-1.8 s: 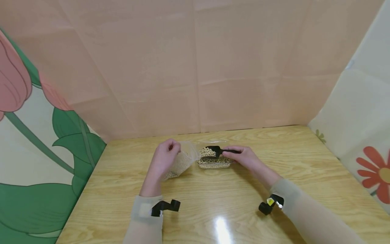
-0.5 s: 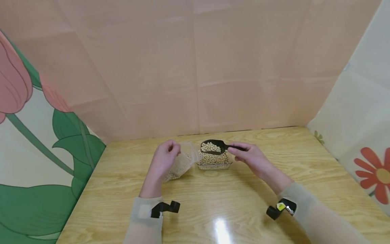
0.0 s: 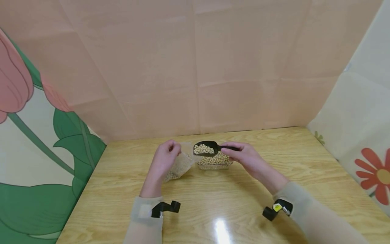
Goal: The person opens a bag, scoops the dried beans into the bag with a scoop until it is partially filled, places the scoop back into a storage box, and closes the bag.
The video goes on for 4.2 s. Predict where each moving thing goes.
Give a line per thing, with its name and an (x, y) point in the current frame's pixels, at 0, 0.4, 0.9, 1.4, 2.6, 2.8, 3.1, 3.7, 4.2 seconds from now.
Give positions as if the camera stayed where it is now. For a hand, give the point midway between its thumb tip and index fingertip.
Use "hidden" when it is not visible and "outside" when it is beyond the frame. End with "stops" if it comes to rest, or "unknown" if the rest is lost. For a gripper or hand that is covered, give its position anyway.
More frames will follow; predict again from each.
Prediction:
black plastic scoop: hidden (206, 149) (204, 149) (201, 149) (219, 145) (223, 145) (227, 146) (228, 150) (227, 151)

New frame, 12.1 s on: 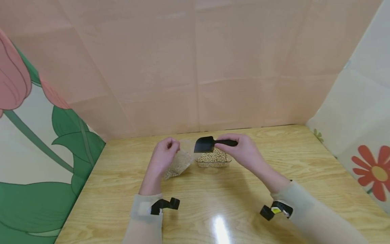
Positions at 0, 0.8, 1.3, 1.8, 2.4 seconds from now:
black plastic scoop: (210, 144) (228, 144) (227, 147) (225, 147) (220, 150)
right hand: (222, 144) (240, 144) (239, 145) (236, 145) (232, 147)

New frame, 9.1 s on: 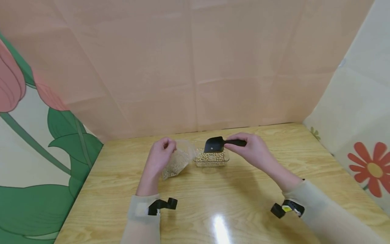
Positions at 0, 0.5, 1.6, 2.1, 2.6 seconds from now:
black plastic scoop: (219, 144) (225, 146) (224, 152) (222, 152) (217, 153)
right hand: (233, 144) (238, 145) (235, 149) (232, 150) (228, 152)

